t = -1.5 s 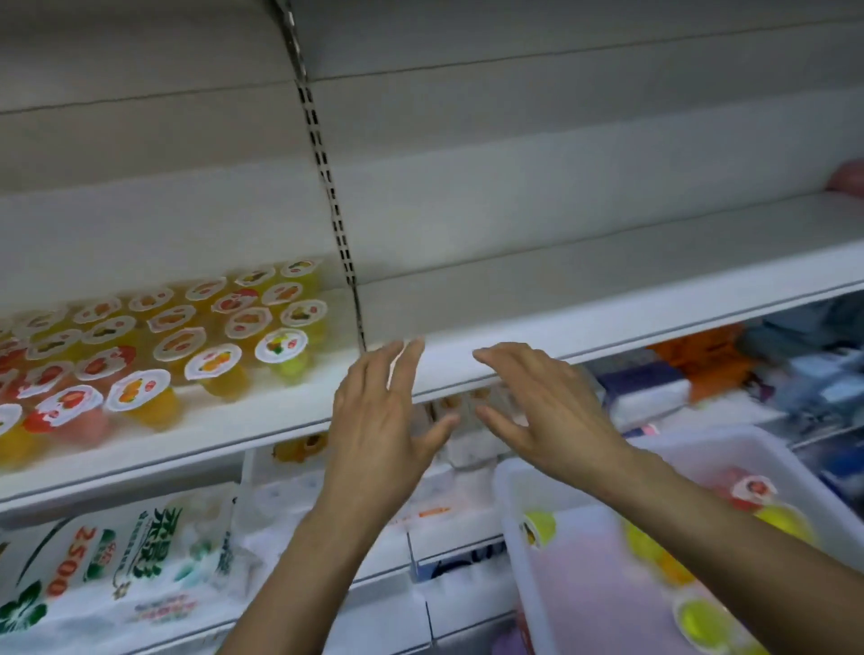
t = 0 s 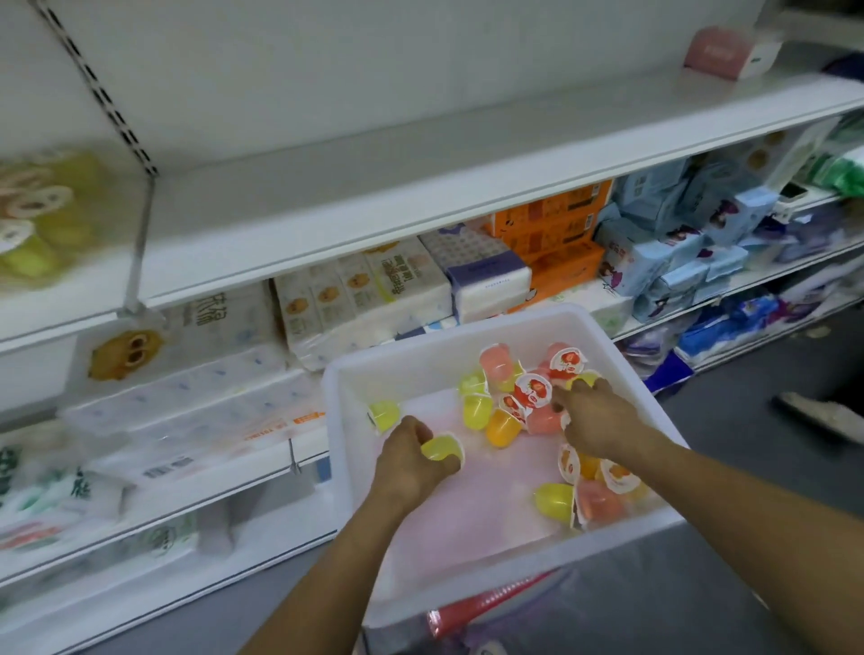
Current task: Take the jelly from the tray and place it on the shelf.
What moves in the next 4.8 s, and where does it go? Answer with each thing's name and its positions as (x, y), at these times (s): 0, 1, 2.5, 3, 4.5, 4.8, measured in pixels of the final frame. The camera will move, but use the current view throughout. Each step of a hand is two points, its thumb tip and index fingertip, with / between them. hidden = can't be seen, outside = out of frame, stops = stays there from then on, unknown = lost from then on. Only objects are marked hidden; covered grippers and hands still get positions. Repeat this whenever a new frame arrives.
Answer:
yellow-green jelly cup: (441, 450) (194, 395) outside (18, 103) (126, 170) (126, 170)
yellow-green jelly cup: (583, 384) (242, 325) (67, 148) (88, 153) stops
left hand: (457, 459)/(430, 441) (215, 370)/(226, 356) outside outside (427, 405)/(412, 349) (413, 428)/(399, 384)
right hand: (574, 422)/(556, 401) (274, 330)/(276, 314) (39, 127)/(102, 110) (11, 124)/(44, 86) (482, 394)/(475, 354) (522, 424)/(491, 397)

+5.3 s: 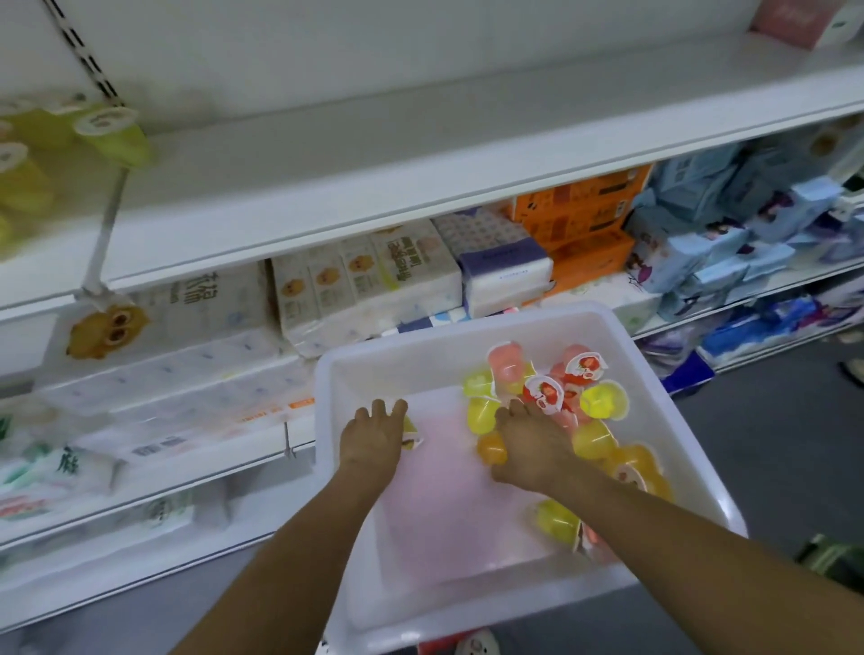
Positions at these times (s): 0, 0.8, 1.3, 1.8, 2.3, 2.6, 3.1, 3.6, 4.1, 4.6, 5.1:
yellow-green jelly cup: (408, 434) (254, 358) outside outside (103, 197) (109, 195) (113, 202) stops
orange jelly cup: (493, 448) (353, 348) (154, 155) (150, 155) stops
yellow-green jelly cup: (483, 415) (483, 415) (483, 415) (483, 415) (483, 415) (483, 415) (483, 415) (483, 415) (481, 417) (477, 419) (263, 293)
orange jelly cup: hidden hidden hidden hidden hidden hidden hidden hidden hidden (574, 445) (326, 236)
left hand: (385, 441)/(394, 401) (186, 290)/(289, 331) outside outside (149, 211)/(95, 168) (151, 207)/(86, 161) (351, 362)/(294, 277) (516, 472)/(497, 396) (495, 460)/(493, 408) (500, 443)/(482, 412) (308, 297)/(272, 289)
right hand: (494, 463)/(501, 421) (344, 298)/(352, 310) (102, 158)/(156, 107) (123, 177)/(155, 121) (188, 210)/(191, 140) (255, 219)/(255, 148) (411, 354)/(413, 296) (594, 477)/(598, 405) (619, 479)/(615, 448) (559, 423)/(560, 435) (317, 223)/(327, 214)

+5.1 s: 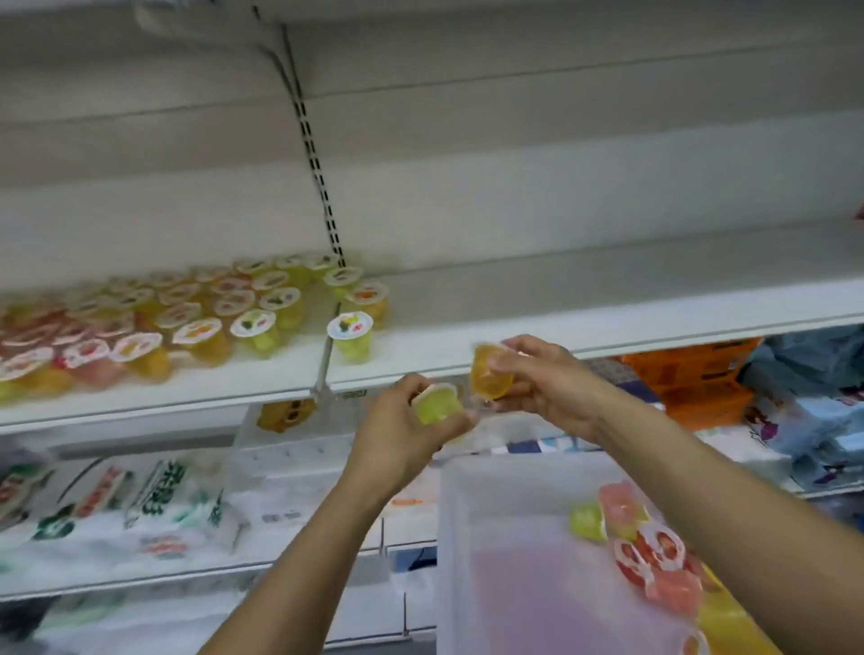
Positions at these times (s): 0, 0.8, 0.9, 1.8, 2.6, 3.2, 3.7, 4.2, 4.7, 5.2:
yellow-green jelly cup: (437, 405) (285, 230) (293, 228) hidden (393, 273) stops
orange jelly cup: (491, 373) (387, 252) stops
yellow-green jelly cup: (587, 521) (587, 521) (587, 521) (587, 521) (587, 521) (587, 521) (596, 553) (542, 522) (403, 404) (330, 358)
pink jelly cup: (660, 546) (660, 546) (660, 546) (660, 546) (660, 546) (660, 546) (639, 547) (649, 521) (461, 312) (416, 293)
left hand: (478, 416)/(447, 405) (302, 239)/(287, 212) (312, 238)/(292, 212) (402, 280)/(384, 242) (551, 407)/(534, 349) (619, 551)/(595, 485) (615, 566)/(586, 526) (566, 519)/(551, 524) (429, 406)/(408, 394) (353, 360)/(322, 340)
right hand: (485, 363)/(491, 356) (376, 263)/(397, 240) (376, 261)/(398, 241) (453, 267)/(471, 226) (586, 408)/(584, 367) (683, 572)/(664, 505) (651, 562)/(644, 521) (638, 499)/(646, 510) (435, 324)/(458, 299) (404, 303)/(423, 280)

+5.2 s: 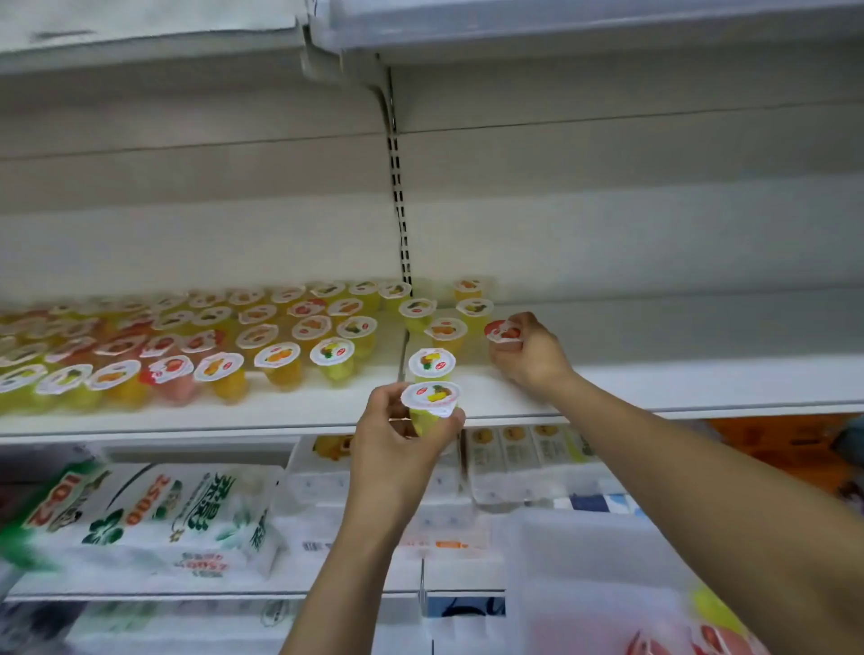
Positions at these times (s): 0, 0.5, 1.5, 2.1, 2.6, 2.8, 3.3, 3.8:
yellow-green jelly cup: (431, 405) (493, 367) (498, 374) stops
pink jelly cup: (648, 644) (648, 644) (648, 644) outside (639, 626) (610, 567) (491, 330) (446, 294)
pink jelly cup: outside outside outside outside outside (709, 573) (569, 315) (516, 293)
left hand: (460, 412)/(425, 386) (514, 377)/(482, 336) (643, 531)/(632, 475) outside/(669, 634) outside/(643, 604) (661, 593)/(631, 546) (533, 336)/(502, 321) (468, 284)/(436, 253)
right hand: (491, 347)/(509, 323) (559, 389)/(578, 344) (692, 528)/(689, 470) outside outside/(726, 632) (698, 568)/(702, 566) (555, 311)/(568, 296) (510, 304)/(518, 285)

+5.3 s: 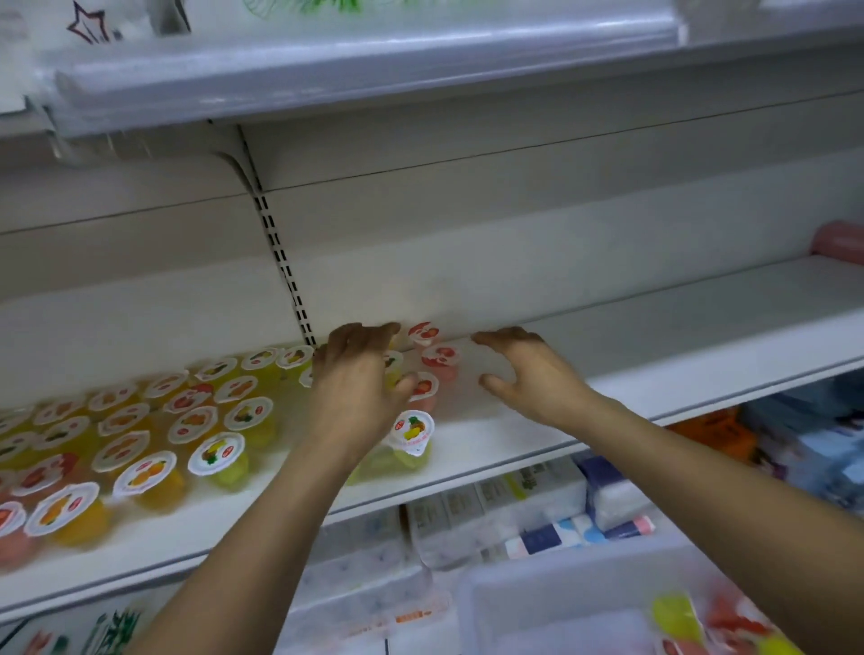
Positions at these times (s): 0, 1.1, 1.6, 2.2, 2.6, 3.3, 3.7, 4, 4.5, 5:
pink jelly cup: hidden outside outside (493, 521) (442, 493) (488, 422) (475, 426) stops
orange jelly cup: hidden outside outside (546, 415) (489, 390) stops
left hand: (412, 372)/(393, 323) outside/(682, 638) outside/(660, 630) (524, 532)/(499, 480) (477, 502)/(435, 439) (464, 460)/(428, 399) (411, 452)/(420, 430) (471, 487)/(462, 433) outside outside
right hand: (481, 376)/(475, 333) outside outside (527, 431)/(533, 395) (478, 401)/(487, 375) (468, 438)/(467, 400) (463, 440)/(455, 404) (519, 460)/(504, 401) outside outside

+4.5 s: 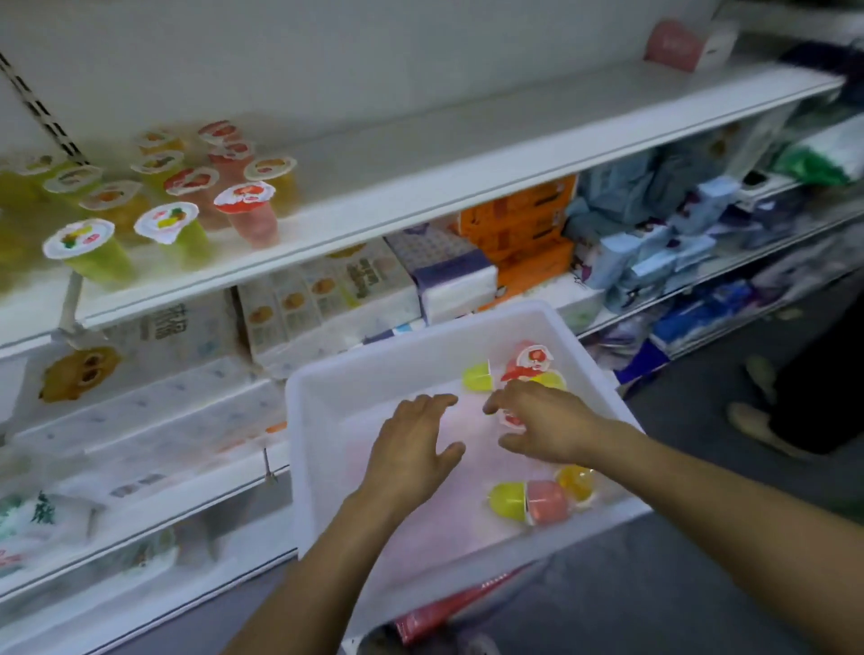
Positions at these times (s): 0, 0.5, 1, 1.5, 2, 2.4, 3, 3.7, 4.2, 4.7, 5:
yellow-green jelly cup: (509, 501) (518, 507) (388, 322) (163, 88) (164, 92) (209, 75) (292, 142) (297, 149) stops
pink jelly cup: (545, 502) (541, 500) (439, 298) (295, 109) (286, 123) stops
yellow-green jelly cup: (478, 378) (478, 378) (478, 378) (478, 378) (478, 378) (478, 378) (478, 378) (478, 378) (486, 372) (482, 386) (442, 327)
pink jelly cup: (533, 358) (533, 358) (533, 358) (533, 358) (533, 358) (533, 358) (533, 358) (533, 358) (533, 357) (532, 356) (490, 289)
left hand: (463, 437)/(454, 390) (513, 524)/(518, 470) (420, 329)/(385, 325) (204, 93)/(166, 83) (200, 90)/(140, 62) (245, 88)/(180, 36) (230, 135)/(231, 143) (410, 279)/(390, 220) (492, 381)/(489, 344) (496, 390)/(482, 369) (461, 332)/(442, 311)
right hand: (498, 433)/(482, 401) (545, 509)/(534, 478) (432, 285)/(444, 301) (278, 99)/(300, 97) (279, 137)/(288, 109) (214, 71)/(210, 54) (292, 159)/(294, 138) (451, 241)/(435, 215) (538, 364)/(512, 359) (541, 358)/(512, 350) (487, 297)/(480, 294)

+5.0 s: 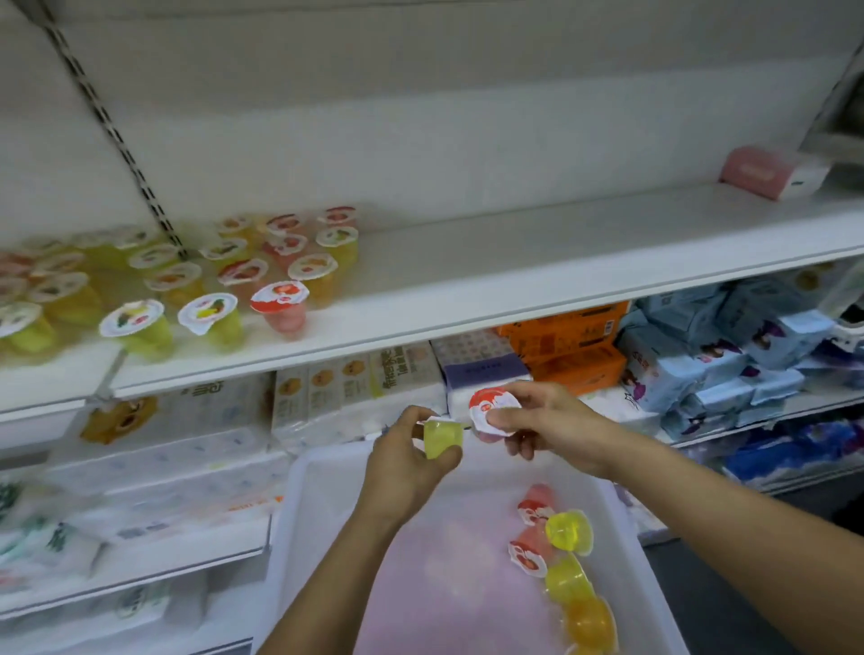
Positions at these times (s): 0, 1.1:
yellow-green jelly cup: (441, 436) (284, 327)
pink jelly cup: (493, 412) (356, 251)
left hand: (459, 449)/(443, 421) (313, 331)/(260, 285)
right hand: (489, 420)/(483, 412) (360, 213)/(388, 216)

